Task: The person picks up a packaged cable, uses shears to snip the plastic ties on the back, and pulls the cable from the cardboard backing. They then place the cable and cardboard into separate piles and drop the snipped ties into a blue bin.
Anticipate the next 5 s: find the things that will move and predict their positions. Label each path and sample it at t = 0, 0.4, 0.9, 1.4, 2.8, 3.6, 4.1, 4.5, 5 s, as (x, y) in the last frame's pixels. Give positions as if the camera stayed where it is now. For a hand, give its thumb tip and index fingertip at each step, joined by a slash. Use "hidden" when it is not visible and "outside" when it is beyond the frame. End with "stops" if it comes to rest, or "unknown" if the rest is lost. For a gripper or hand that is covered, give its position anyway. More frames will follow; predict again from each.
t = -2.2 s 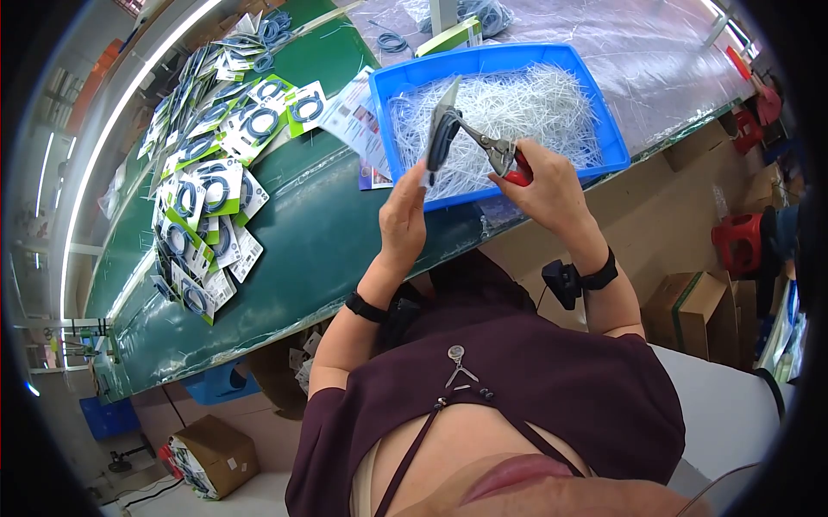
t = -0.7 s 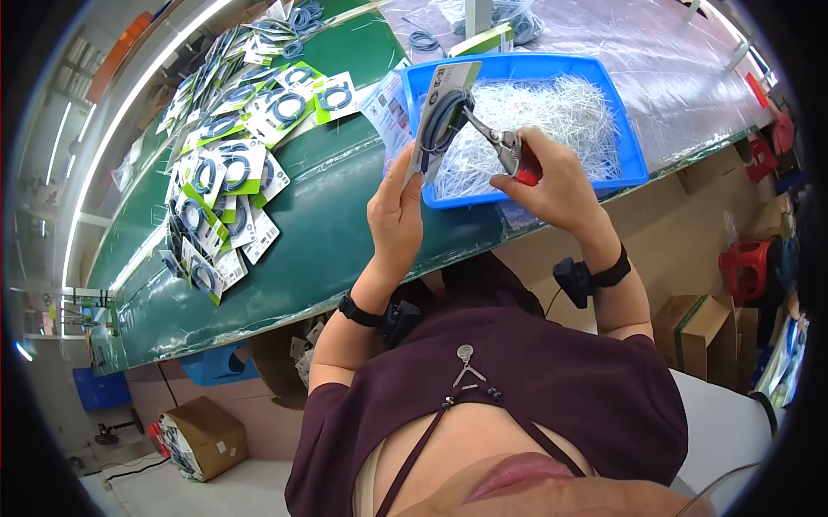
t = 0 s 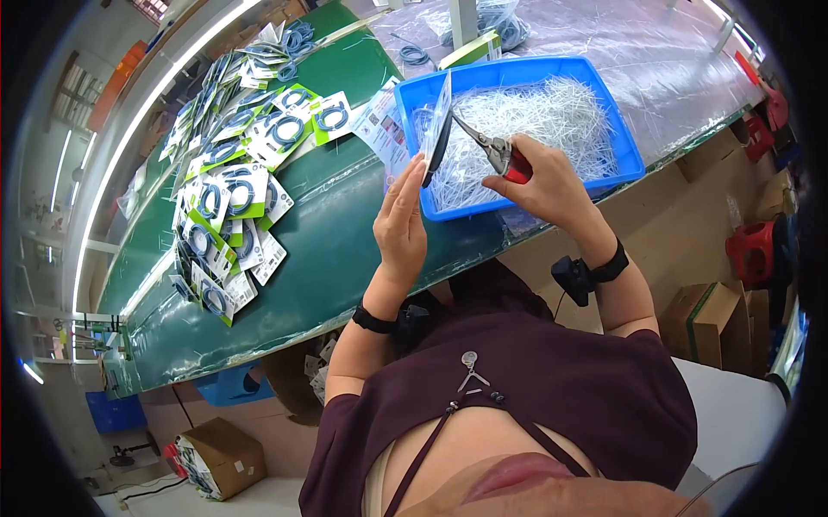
red-handled shears: (499, 154) (525, 108) (546, 69) (512, 120) (415, 262) (481, 208) (521, 213) (508, 236) (491, 269)
packaged blue cable: (439, 129) (446, 146) (357, 160) (270, 408) hidden hidden hidden hidden hidden
packaged blue cable: hidden hidden hidden hidden hidden (190, 269) (227, 257) (267, 237) (260, 246)
packaged blue cable: (213, 296) (213, 296) (213, 296) (213, 296) (213, 296) (213, 296) (282, 249) (338, 232) (338, 233)
left hand: (415, 189)/(417, 161) (414, 196)/(418, 169) (348, 207)/(339, 179) (281, 426)/(269, 422) (341, 298)/(335, 287) (203, 271)/(187, 268) (235, 244)/(215, 256) (290, 226)/(261, 234) (269, 251)/(253, 256)
right hand: (489, 185)/(513, 157) (494, 121)/(501, 107) (516, 82)/(524, 72) (523, 96)/(482, 101) (444, 283)/(393, 267) (492, 215)/(463, 210) (527, 219)/(496, 211) (517, 246)/(483, 242) (499, 280)/(472, 274)

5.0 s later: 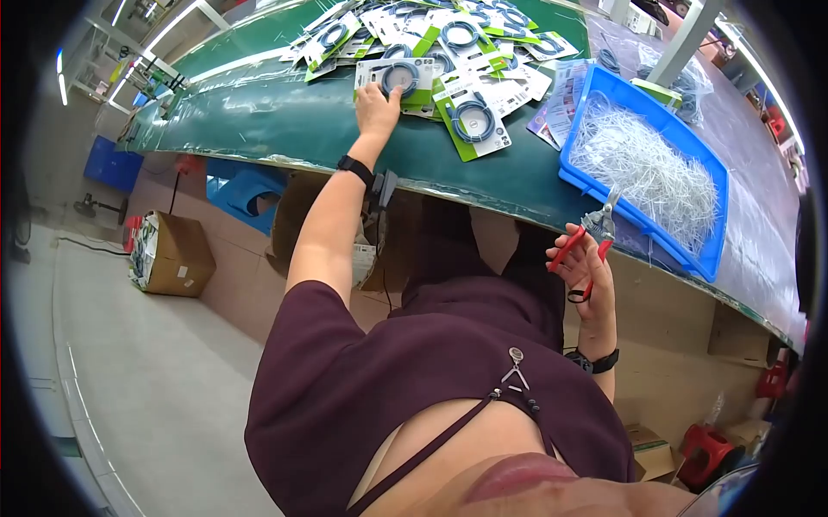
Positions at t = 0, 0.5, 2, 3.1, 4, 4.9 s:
red-handled shears: (593, 233) (611, 231) (641, 184) (632, 212) (623, 210) (674, 203)
packaged blue cable: (395, 80) (354, 73) (633, 139) (626, 129) (630, 138) (631, 119)
left hand: (400, 90)/(380, 84) (359, 72)/(352, 69) (634, 148)/(636, 127) (621, 117)/(628, 112) (630, 140)/(632, 125) (614, 127)/(626, 127)
right hand: (596, 243)/(571, 227) (610, 251)/(594, 230) (632, 204)/(653, 196) (623, 226)/(642, 219) (613, 226)/(630, 223) (660, 211)/(689, 206)

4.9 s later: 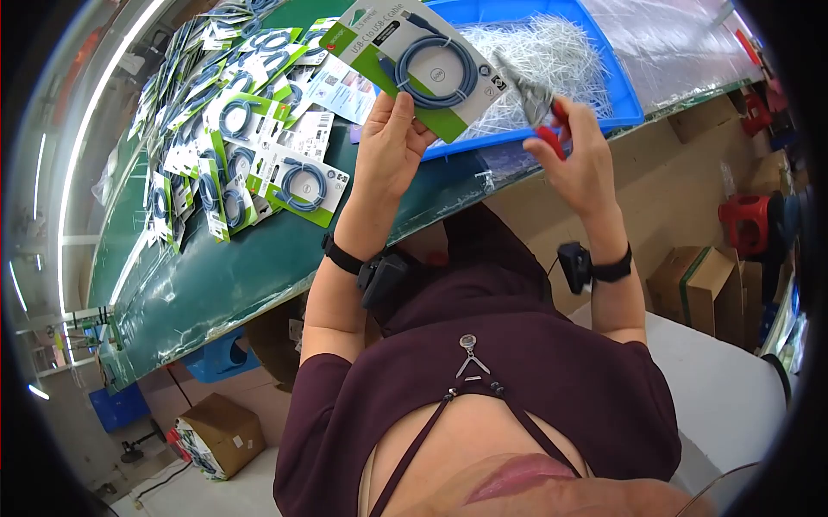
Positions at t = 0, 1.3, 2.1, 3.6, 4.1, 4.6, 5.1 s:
red-handled shears: (537, 106) (519, 122) (479, 79) (524, 159) (484, 129) (493, 113) (507, 117)
packaged blue cable: (417, 65) (400, 73) (397, 99) hidden hidden hidden hidden
packaged blue cable: (301, 185) (301, 185) (301, 185) (305, 189) (351, 109) (411, 88) (435, 82)
left hand: (404, 93)/(420, 76) (423, 109)/(421, 90) (435, 125)/(435, 102) (289, 188)/(266, 187) (360, 98)/(387, 74) (422, 80)/(448, 64) (460, 74)/(473, 66)
right hand: (527, 130)/(556, 93) (534, 150)/(548, 104) (469, 108)/(480, 80) (511, 198)/(499, 142) (489, 162)/(507, 114) (494, 145)/(511, 103) (512, 142)/(525, 104)

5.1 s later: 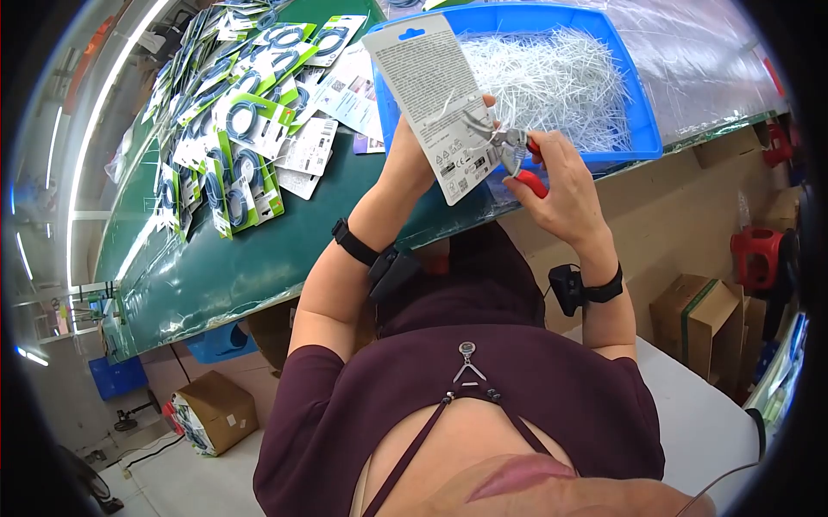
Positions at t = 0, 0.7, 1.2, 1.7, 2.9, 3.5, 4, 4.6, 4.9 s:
red-handled shears: (510, 149) (514, 160) (515, 175) (526, 180) (510, 177) (510, 117) (539, 83) (553, 130) (574, 169)
packaged blue cable: (433, 107) (433, 105) (437, 109) (456, 110) (419, 73) (416, 81) (187, 219) hidden hidden
left hand: (461, 101)/(476, 90) (451, 101)/(468, 91) (459, 101)/(476, 90) (462, 103)/(467, 93) (454, 130)/(431, 91) (461, 144)/(441, 103) (216, 244)/(202, 236) (221, 259)/(191, 256) (230, 205)/(203, 193)
right hand: (512, 176)/(531, 136) (515, 189)/(529, 156) (518, 202)/(534, 166) (524, 205)/(540, 177) (509, 204)/(533, 174) (474, 138)/(492, 115) (531, 103)/(543, 85) (533, 133)/(534, 102) (554, 174)/(557, 141)

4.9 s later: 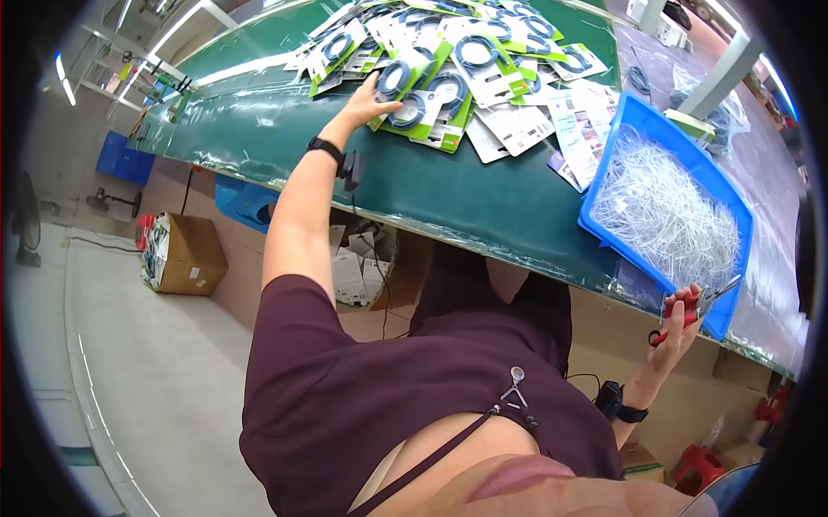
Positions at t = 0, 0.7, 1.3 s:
red-handled shears: (691, 308) (651, 255) (661, 274)
packaged blue cable: (395, 81) (622, 197) (655, 228)
left hand: (398, 104)/(377, 73) (600, 178)/(639, 202) (650, 221)/(663, 239)
right hand: (681, 302)/(692, 282) (636, 275)/(671, 257) (648, 290)/(671, 280)

